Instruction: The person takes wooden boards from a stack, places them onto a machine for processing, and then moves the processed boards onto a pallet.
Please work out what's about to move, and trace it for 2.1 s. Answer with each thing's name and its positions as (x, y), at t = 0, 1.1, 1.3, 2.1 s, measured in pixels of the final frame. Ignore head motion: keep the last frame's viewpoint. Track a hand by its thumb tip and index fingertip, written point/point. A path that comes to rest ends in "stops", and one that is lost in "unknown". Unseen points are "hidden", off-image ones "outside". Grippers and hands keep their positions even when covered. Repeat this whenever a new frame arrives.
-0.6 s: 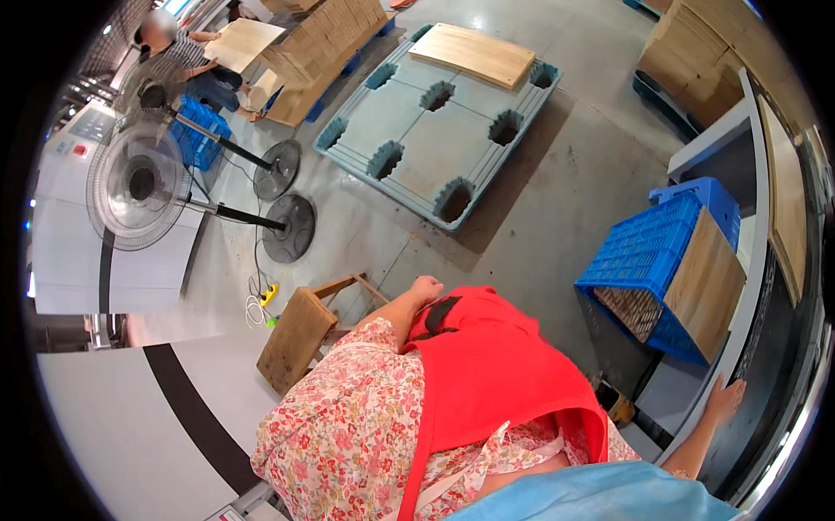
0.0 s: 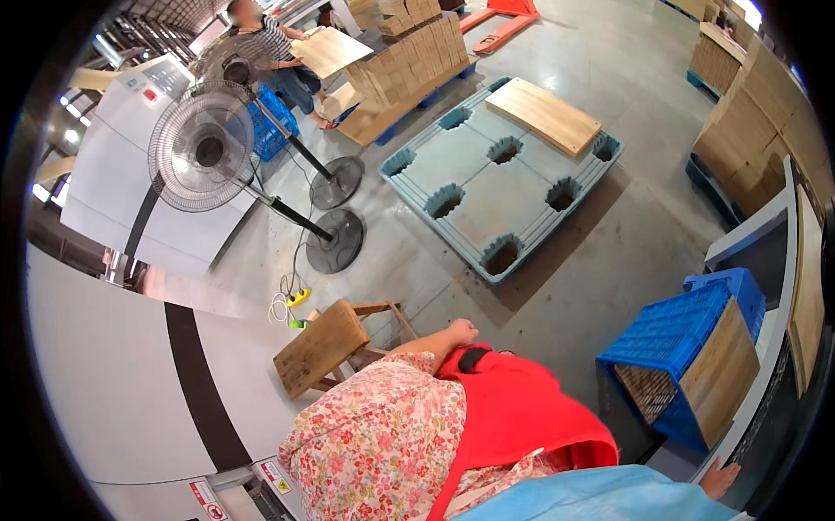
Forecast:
left hand: (475, 334)/(472, 332) (505, 301)/(500, 305) (557, 262)/(554, 264) (525, 242)/(522, 247)
right hand: (721, 459)/(736, 464) (730, 466)/(733, 471) (755, 400)/(763, 393) (705, 322)/(713, 322)

